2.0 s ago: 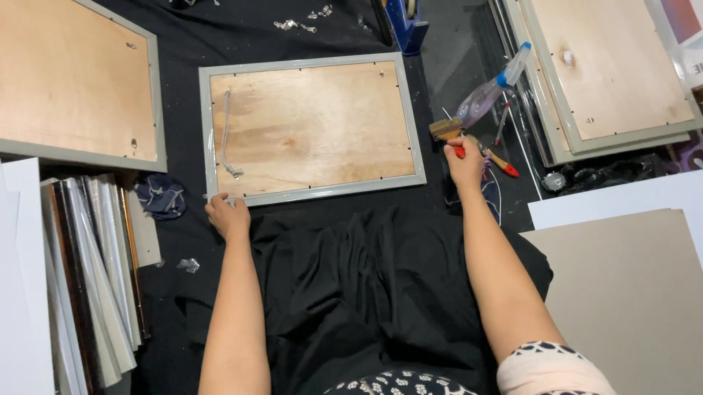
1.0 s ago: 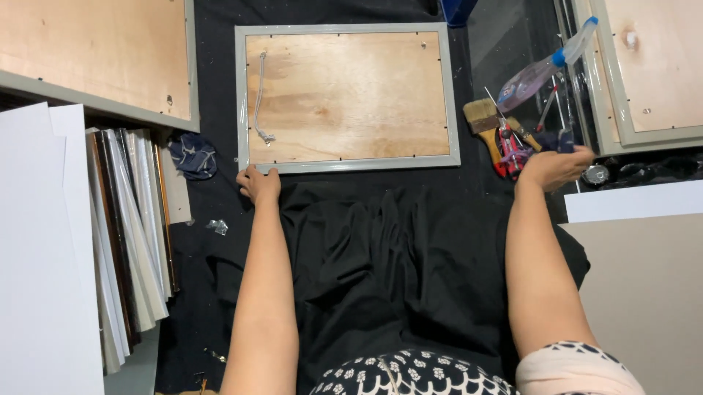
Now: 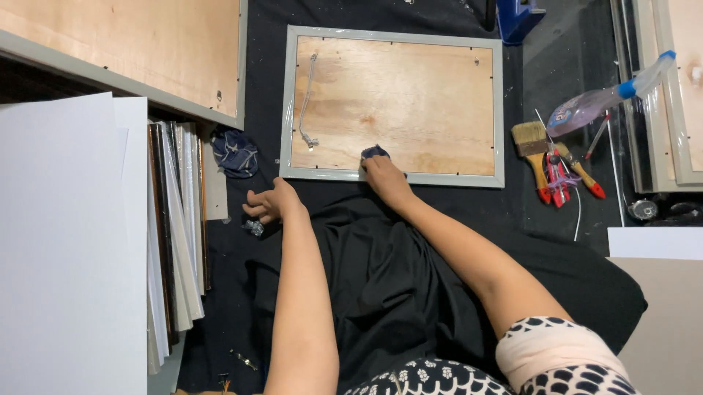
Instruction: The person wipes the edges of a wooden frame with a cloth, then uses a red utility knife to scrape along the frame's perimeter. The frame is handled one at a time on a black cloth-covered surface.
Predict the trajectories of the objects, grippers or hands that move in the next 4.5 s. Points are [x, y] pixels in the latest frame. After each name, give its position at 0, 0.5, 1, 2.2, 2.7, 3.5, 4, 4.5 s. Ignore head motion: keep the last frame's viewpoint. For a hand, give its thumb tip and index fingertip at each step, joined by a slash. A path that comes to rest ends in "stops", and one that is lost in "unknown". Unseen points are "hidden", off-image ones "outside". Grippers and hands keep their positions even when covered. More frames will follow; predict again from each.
dark blue checked wiping cloth: [376, 157] [404, 143] [346, 171] [500, 175] [376, 171] [285, 132] [280, 41] [275, 95]
left hand: [275, 185]/[251, 193] [292, 169]/[265, 159] [280, 159]/[265, 158] [290, 156]/[277, 159] [263, 155]/[286, 161] [268, 155]/[260, 147] [281, 153]/[260, 145] [274, 151]/[255, 143]
right hand: [370, 173]/[366, 167] [418, 153]/[415, 140] [349, 182]/[338, 173] [499, 186]/[506, 177] [378, 188]/[374, 184] [294, 157]/[287, 153] [301, 56]/[291, 54] [290, 119]/[277, 115]

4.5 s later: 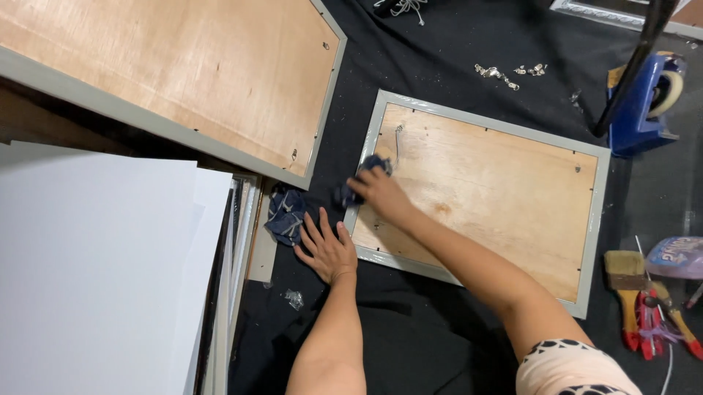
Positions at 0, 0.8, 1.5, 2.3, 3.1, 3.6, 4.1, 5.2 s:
dark blue checked wiping cloth: [362, 181] [393, 98] [570, 145] [590, 219] [583, 290] [587, 188] [592, 192] [391, 246]
red cutting tools with purple tie: [649, 324] [649, 324] [649, 324] [660, 314] [668, 340] [675, 342] stops
right hand: [362, 190]/[349, 183] [403, 108]/[388, 92] [577, 159]/[569, 143] [595, 236]/[591, 215] [593, 301]/[592, 286] [600, 191]/[601, 178] [601, 203]/[596, 183] [379, 264]/[374, 257]

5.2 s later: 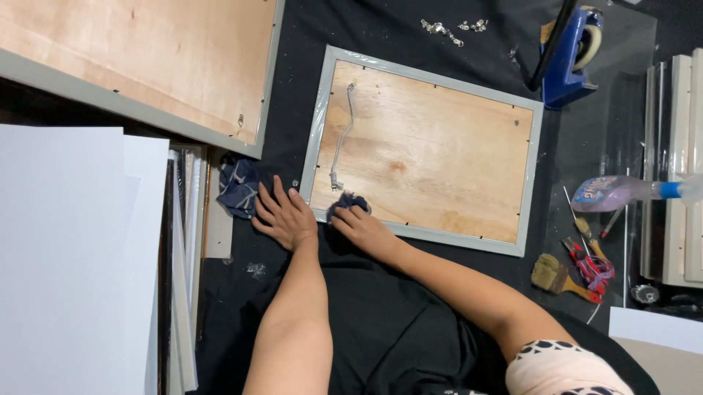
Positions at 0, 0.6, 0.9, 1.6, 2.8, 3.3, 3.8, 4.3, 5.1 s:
dark blue checked wiping cloth: [348, 206] [318, 123] [356, 67] [518, 121] [434, 143] [408, 189] [417, 186] [411, 210] [519, 238]
left hand: [291, 190]/[276, 179] [292, 190]/[277, 180] [291, 190]/[276, 180] [290, 189]/[275, 180] [290, 188]/[275, 179] [291, 188]/[275, 179] [290, 187]/[276, 179] [291, 187]/[276, 179] [311, 215]/[288, 207]
right hand: [338, 225]/[333, 219] [321, 131]/[307, 121] [369, 73]/[362, 61] [515, 130]/[522, 120] [416, 141]/[419, 148] [422, 209]/[410, 188] [402, 208]/[405, 186] [427, 232]/[414, 212] [517, 248]/[519, 243]

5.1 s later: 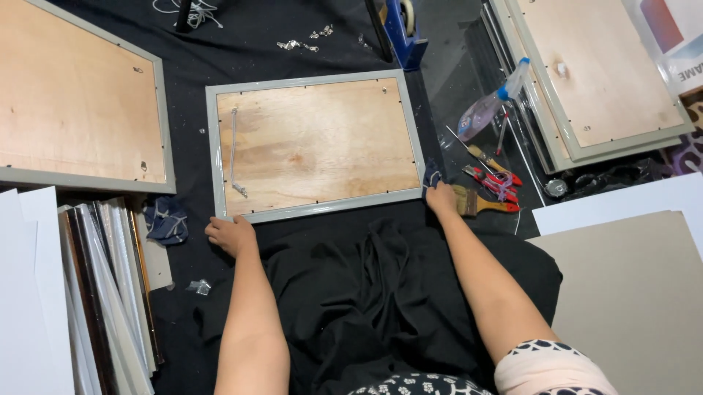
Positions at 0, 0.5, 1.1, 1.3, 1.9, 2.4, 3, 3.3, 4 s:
dark blue checked wiping cloth: [433, 179] [441, 182] [460, 157] [360, 197] [294, 213] [284, 214] [195, 218] [266, 206] [305, 196]
left hand: [234, 219]/[212, 220] [220, 211]/[217, 220] [206, 216]/[244, 218] [199, 220]/[247, 214] [198, 223]/[248, 206] [183, 229]/[247, 203] [187, 237]/[235, 208] [181, 236]/[231, 205] [180, 235]/[229, 205]
right hand: [432, 187]/[438, 184] [446, 175]/[454, 179] [456, 162]/[462, 162] [367, 216]/[353, 197] [296, 227]/[279, 220] [290, 221]/[276, 210] [192, 230]/[179, 217] [280, 212]/[263, 204] [315, 205]/[301, 197]

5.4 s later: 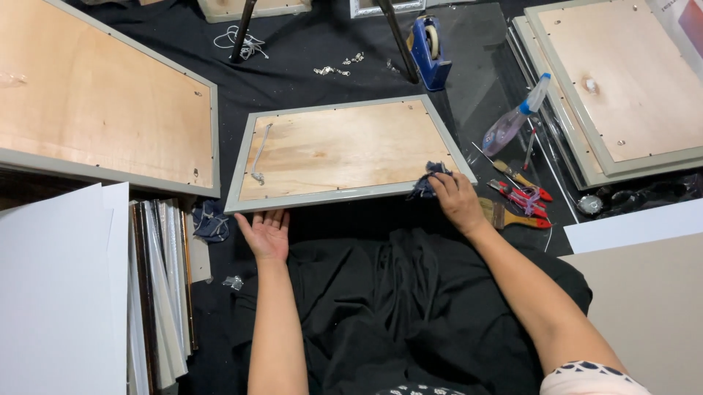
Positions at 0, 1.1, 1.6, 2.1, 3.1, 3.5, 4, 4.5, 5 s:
grey picture frame with wooden back and hanging cord: [345, 147] [326, 155] [380, 165] [366, 157] [329, 131] [329, 129] [329, 129] [331, 131] [336, 130]
dark blue checked wiping cloth: [428, 181] [476, 187] [488, 206] [438, 220] [327, 201] [338, 200] [306, 192] [433, 175] [277, 204]
left hand: [233, 213]/[262, 201] [360, 183]/[344, 182] [358, 204]/[351, 193] [313, 185]/[315, 178] [262, 198]/[292, 192] [270, 195]/[292, 193] [260, 201]/[289, 194] [267, 197]/[289, 195] [265, 204]/[288, 199]
right hand: [438, 184]/[430, 177] [472, 195]/[477, 178] [486, 176]/[477, 184] [431, 193]/[434, 203] [331, 222]/[317, 189] [353, 209]/[332, 199] [304, 214]/[287, 202] [440, 186]/[424, 169] [287, 226]/[264, 217]

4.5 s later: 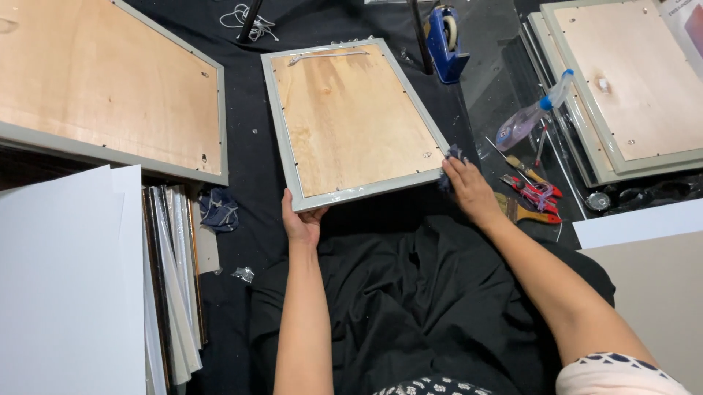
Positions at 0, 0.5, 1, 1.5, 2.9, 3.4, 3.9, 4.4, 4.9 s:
grey picture frame with wooden back and hanging cord: [349, 118] [352, 118] [350, 119] [358, 121] [347, 128] [321, 149] [370, 176] [382, 150] [375, 142]
dark blue checked wiping cloth: [451, 168] [295, 193] [426, 176] [318, 191] [421, 193] [442, 186] [468, 194] [453, 188] [439, 179]
left hand: [282, 186]/[303, 185] [278, 193]/[300, 189] [292, 186]/[303, 185] [287, 189]/[310, 184] [343, 181]/[342, 183] [300, 230]/[294, 219] [293, 233]/[296, 222] [271, 146]/[292, 152] [250, 206]/[273, 189]
right hand: [457, 179]/[442, 161] [306, 216]/[283, 206] [436, 182]/[421, 169] [323, 212]/[306, 197] [415, 191]/[410, 183] [445, 170]/[434, 178] [468, 165]/[453, 172] [457, 162]/[447, 170] [443, 153]/[448, 167]

